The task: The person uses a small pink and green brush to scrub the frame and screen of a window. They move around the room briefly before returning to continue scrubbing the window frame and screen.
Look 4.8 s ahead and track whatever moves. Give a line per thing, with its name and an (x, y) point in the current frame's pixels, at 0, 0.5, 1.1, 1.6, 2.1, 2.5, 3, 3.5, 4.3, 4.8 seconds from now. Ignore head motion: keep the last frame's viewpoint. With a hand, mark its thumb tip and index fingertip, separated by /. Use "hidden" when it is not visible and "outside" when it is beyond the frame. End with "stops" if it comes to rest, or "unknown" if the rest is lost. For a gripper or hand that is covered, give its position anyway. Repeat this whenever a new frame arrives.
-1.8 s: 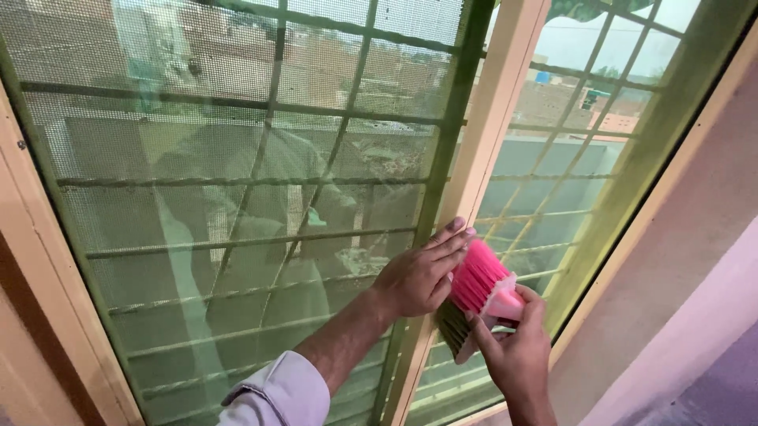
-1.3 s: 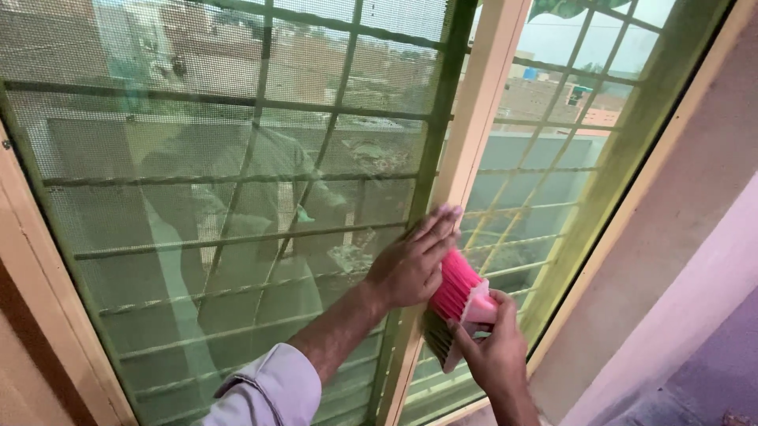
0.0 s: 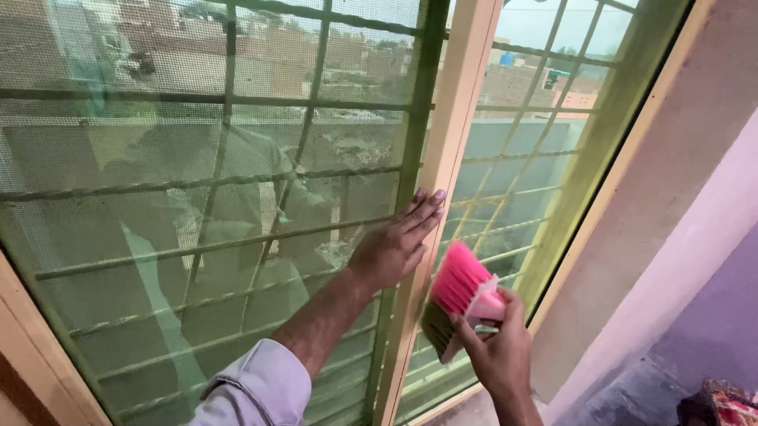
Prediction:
pink and green brush: (459, 303) (432, 315) (439, 310) (442, 325) (436, 315) (438, 333) (438, 315) (443, 338) (439, 324) (455, 316)
right hand: (457, 323)/(498, 293) (430, 336)/(465, 304) (434, 333)/(473, 299) (439, 346)/(477, 312) (432, 338)/(467, 305) (438, 352)/(469, 320) (433, 334)/(470, 300) (441, 355)/(472, 322) (440, 348)/(475, 316) (455, 339)/(493, 311)

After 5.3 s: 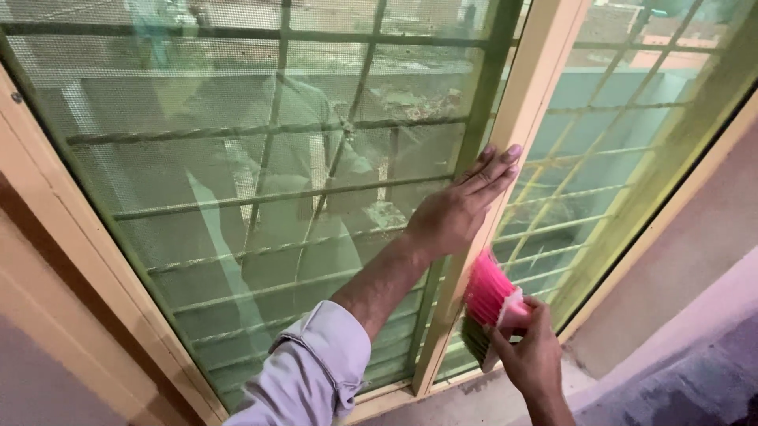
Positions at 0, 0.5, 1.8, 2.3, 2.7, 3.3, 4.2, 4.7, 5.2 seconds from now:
pink and green brush: (491, 312) (503, 290) (481, 311) (484, 320) (476, 309) (457, 330) (455, 319) (465, 307) (458, 324)
left hand: (482, 201)/(518, 166) (480, 199)/(519, 167) (458, 281)/(441, 254) (449, 316)/(420, 287) (457, 315)/(405, 296) (432, 324)/(414, 331) (425, 310)/(396, 310) (435, 300)/(408, 297) (431, 316)/(409, 317)
right hand: (490, 333)/(526, 306) (494, 315)/(545, 287) (494, 319)/(508, 330) (500, 330)/(507, 339) (509, 324)/(509, 333) (498, 332)/(503, 336) (493, 331)/(495, 339) (499, 323)/(502, 328) (490, 338)/(494, 343)

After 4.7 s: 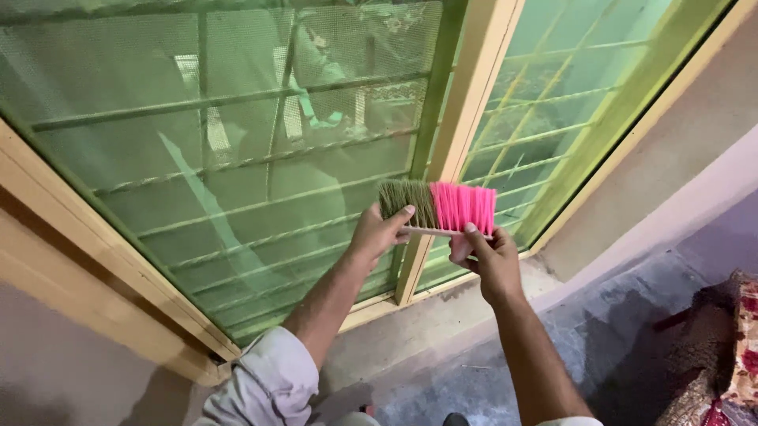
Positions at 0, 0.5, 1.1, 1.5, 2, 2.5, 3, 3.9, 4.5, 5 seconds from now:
pink and green brush: (437, 212) (432, 229) (438, 221) (436, 224) (442, 206) (440, 215) (440, 205) (436, 225) (428, 253) (432, 263)
left hand: (407, 207)/(382, 207) (405, 224)/(385, 228) (411, 221)/(404, 214) (410, 225)/(403, 220) (413, 205)/(402, 207) (412, 209)/(394, 209) (411, 203)/(386, 200) (406, 228)/(386, 224) (402, 260)/(374, 256) (412, 271)/(394, 277)
right hand: (469, 223)/(473, 228) (461, 239)/(466, 244) (472, 234)/(467, 235) (468, 237)/(465, 242) (473, 219)/(478, 225) (468, 226)/(475, 232) (473, 217)/(480, 223) (465, 237)/(476, 242) (450, 263)/(461, 267) (453, 268)/(463, 275)

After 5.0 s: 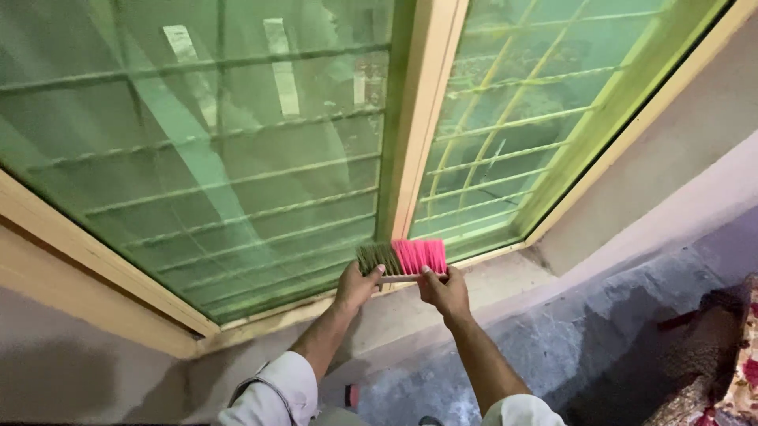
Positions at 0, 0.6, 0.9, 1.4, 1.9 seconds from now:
pink and green brush: (402, 260) (420, 267) (422, 270) (426, 264) (430, 268)
left hand: (381, 267)/(367, 271) (407, 276)/(387, 280) (421, 281)/(389, 285) (426, 275)/(395, 277) (420, 282)/(402, 278)
right hand: (418, 267)/(431, 273) (442, 271)/(450, 273) (446, 272)/(455, 275) (451, 265)/(458, 269) (455, 268)/(461, 270)

